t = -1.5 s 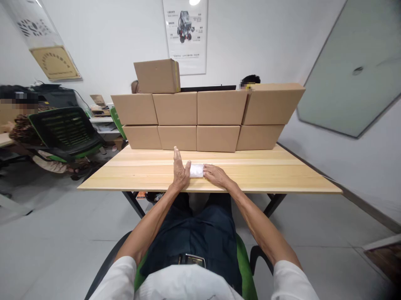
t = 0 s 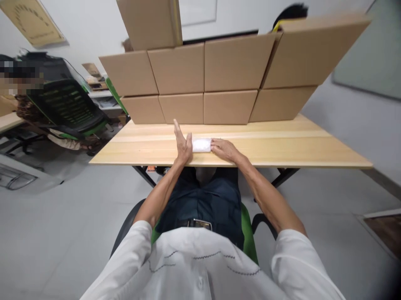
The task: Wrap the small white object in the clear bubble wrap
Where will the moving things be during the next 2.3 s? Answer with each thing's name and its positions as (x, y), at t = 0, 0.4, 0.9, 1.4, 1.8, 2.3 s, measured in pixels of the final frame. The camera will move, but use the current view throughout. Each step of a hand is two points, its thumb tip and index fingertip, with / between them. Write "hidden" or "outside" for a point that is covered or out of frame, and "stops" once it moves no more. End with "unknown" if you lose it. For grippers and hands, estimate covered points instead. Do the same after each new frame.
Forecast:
left hand: (189, 133)/(172, 120) (180, 128)/(162, 119) (183, 126)/(166, 116) (200, 139)/(194, 120) (206, 145)/(202, 128) (195, 136)/(185, 120)

